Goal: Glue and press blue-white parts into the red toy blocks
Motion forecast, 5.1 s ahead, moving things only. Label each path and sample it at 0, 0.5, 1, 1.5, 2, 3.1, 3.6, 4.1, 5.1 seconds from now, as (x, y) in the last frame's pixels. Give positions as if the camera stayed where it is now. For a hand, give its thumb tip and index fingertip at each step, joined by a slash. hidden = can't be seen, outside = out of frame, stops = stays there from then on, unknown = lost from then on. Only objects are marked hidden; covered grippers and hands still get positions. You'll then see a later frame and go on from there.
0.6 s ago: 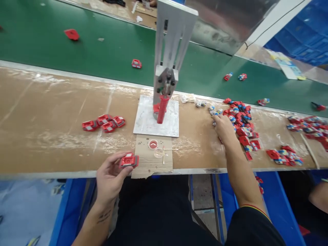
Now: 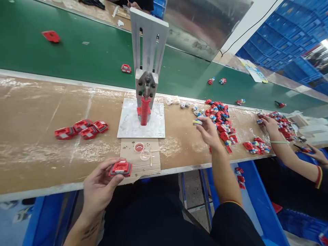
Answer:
red toy block: (121, 168) (143, 172) (139, 172) (102, 168) (98, 174) (101, 161) hidden hidden (122, 120)
blue-white part with yellow stripe: (197, 123) (163, 171) (145, 174) (106, 173) (102, 181) (101, 169) hidden hidden (121, 125)
assembled red toy block with blue-white part: (139, 111) (139, 111) (139, 111) (139, 111) (139, 111) (193, 101) (181, 91) (182, 91) (188, 87)
red press lever: (145, 111) (145, 111) (145, 111) (145, 111) (148, 76) (152, 32) stops
red toy block: (126, 68) (126, 68) (126, 68) (126, 68) (126, 68) (126, 68) (126, 68) (169, 62) hidden
left hand: (125, 170)/(120, 161) (140, 174)/(146, 158) (141, 172)/(146, 158) (115, 174)/(111, 158) (105, 184)/(101, 168) (105, 167)/(102, 155) unknown
right hand: (195, 125)/(192, 121) (155, 187)/(163, 167) (140, 184)/(143, 176) (147, 142)/(151, 129) (147, 143)/(142, 93) (184, 101)/(184, 103) (177, 88)/(179, 86) (164, 84)/(166, 82) (163, 111)/(162, 114)

